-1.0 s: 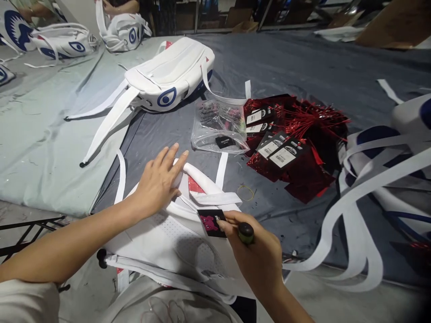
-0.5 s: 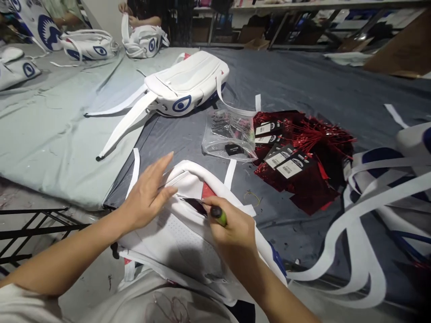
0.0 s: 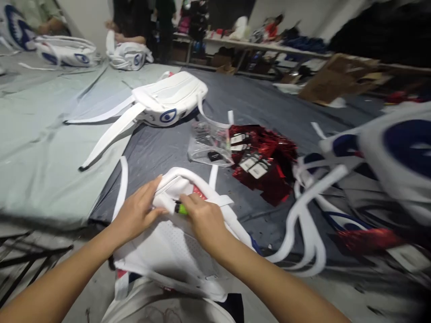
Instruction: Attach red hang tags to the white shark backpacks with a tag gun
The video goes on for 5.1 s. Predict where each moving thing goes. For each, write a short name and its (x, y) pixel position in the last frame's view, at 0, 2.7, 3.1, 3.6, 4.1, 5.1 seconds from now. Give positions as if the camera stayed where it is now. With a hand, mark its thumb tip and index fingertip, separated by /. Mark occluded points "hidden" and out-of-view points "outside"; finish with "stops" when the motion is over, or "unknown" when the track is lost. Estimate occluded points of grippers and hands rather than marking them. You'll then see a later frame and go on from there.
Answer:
white shark backpack: (178, 235) outside outside outside stops
green-handled tool: (181, 209) outside outside (295, 188) (301, 213) outside
red hang tag: hidden hidden (261, 168) (255, 168) (276, 185) (341, 238)
left hand: (162, 207)/(160, 176) (373, 138)/(351, 128) (254, 171)/(254, 169) (272, 157)/(263, 155) unknown
right hand: (180, 205)/(176, 203) outside outside (301, 194)/(289, 183) (304, 219)/(295, 208) outside

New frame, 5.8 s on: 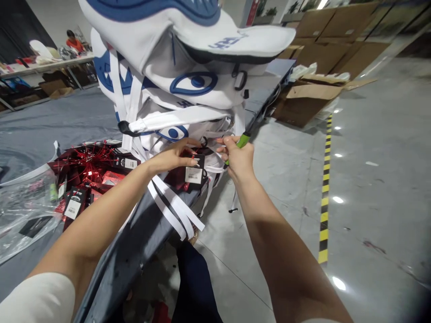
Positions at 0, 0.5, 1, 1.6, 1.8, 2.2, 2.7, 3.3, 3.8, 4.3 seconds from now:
green-handled tool: (242, 142) (221, 146) (235, 128) (217, 141) (215, 144) (214, 147) (207, 149) (206, 150) (206, 147) (212, 142)
red hang tag: (193, 174) (194, 167) (188, 167) (187, 172) (188, 173) (188, 173) (185, 174) (185, 174) (183, 177) (187, 177)
left hand: (197, 160)/(201, 146) (199, 149)/(203, 149) (200, 141)/(199, 142) (201, 153)/(202, 154) (201, 153)/(203, 155) (200, 152)/(203, 154) (199, 155)/(199, 152) (197, 155)/(202, 158) stops
right hand: (223, 135)/(224, 139) (207, 143)/(204, 144) (209, 132)/(213, 133) (206, 148)/(206, 151) (209, 151)/(208, 155) (209, 152)/(209, 156) (209, 153)/(202, 154) (209, 154)/(203, 156) (207, 155)/(202, 154) (202, 151)/(203, 145)

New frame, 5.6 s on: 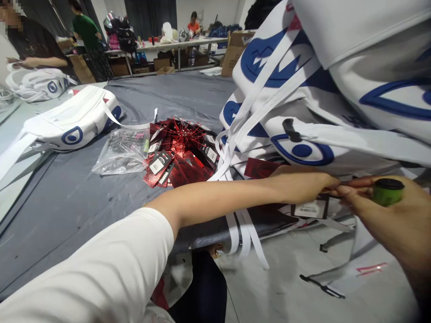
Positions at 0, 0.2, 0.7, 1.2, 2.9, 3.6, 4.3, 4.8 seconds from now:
green-handled tool: hidden (400, 193) (403, 196) (405, 198) outside hidden hidden hidden
red hang tag: (308, 206) (302, 209) (299, 205) (289, 201) (342, 234) stops
left hand: (323, 190)/(337, 194) (323, 189)/(337, 194) (331, 187)/(337, 190) (304, 181)/(313, 176) outside outside outside outside

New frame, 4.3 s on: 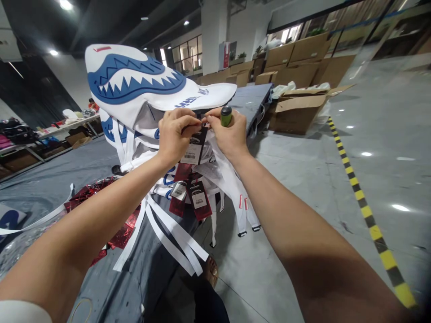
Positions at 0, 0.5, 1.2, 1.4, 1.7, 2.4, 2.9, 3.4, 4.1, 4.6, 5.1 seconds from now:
green-handled tool: (226, 117) (229, 117) (215, 124) (211, 128) (207, 129) (216, 123) (219, 121) (219, 121) (221, 122) (222, 124) (221, 127)
red hang tag: (193, 148) (202, 152) (196, 165) (196, 165) (197, 164) (198, 163) (204, 163) stops
left hand: (195, 127)/(199, 127) (198, 128)/(201, 130) (195, 136)/(200, 137) (196, 138)/(198, 137) (195, 140)/(196, 139) (197, 141)/(198, 140) (199, 142)/(198, 138) (201, 140)/(200, 141) (199, 142)/(200, 141) stops
right hand: (205, 117)/(205, 117) (201, 124)/(208, 124) (202, 133)/(204, 133) (204, 135)/(207, 138) (203, 138)/(207, 140) (202, 135)/(207, 131) (198, 134)/(207, 130) (201, 134)/(206, 130) (202, 133)/(205, 131) (198, 132)/(204, 132) (196, 134)/(205, 133)

